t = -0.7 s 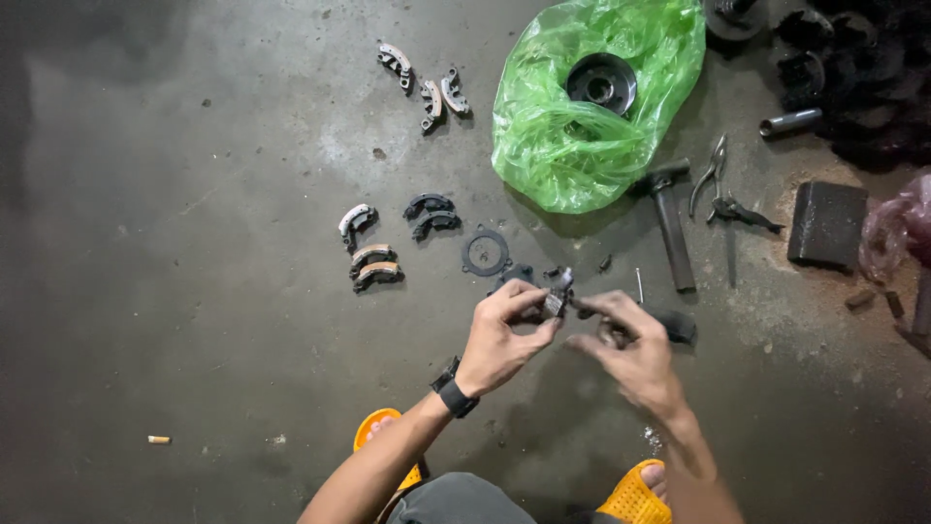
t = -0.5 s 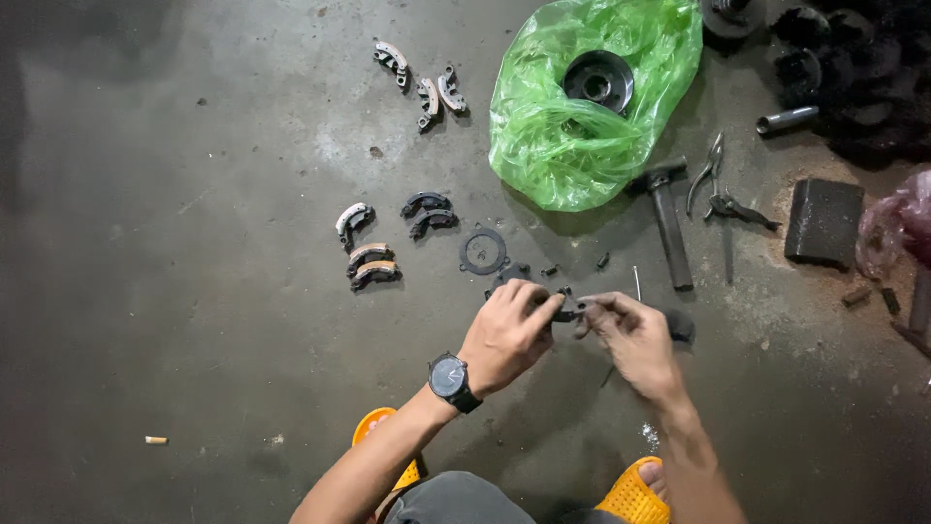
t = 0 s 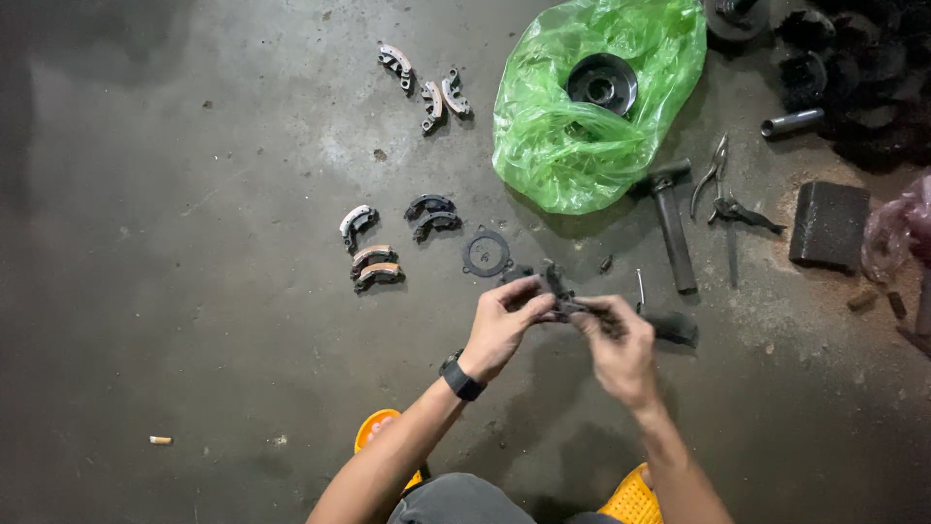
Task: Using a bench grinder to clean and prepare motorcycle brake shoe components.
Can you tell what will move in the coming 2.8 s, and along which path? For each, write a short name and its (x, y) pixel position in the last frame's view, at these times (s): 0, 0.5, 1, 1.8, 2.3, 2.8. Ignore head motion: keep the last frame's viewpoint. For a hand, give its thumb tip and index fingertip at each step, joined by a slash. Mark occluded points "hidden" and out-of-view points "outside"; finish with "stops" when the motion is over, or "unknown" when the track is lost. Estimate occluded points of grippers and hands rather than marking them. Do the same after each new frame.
curved metal brake shoe: (554, 295) (535, 300) (538, 308) (514, 297) (532, 304) (545, 307)
thin metal pick rod: (607, 323) (633, 333) (594, 327) (633, 301) (660, 275) (665, 286)
left hand: (541, 297)/(548, 280) (527, 306)/(542, 278) (532, 307)/(546, 281) (523, 314)/(519, 294) (522, 312)/(513, 263) (515, 301)/(510, 252)
right hand: (578, 317)/(579, 301) (600, 324)/(597, 305) (579, 321)/(578, 306) (601, 296)/(611, 292) (645, 264)/(639, 252) (561, 326)/(558, 298)

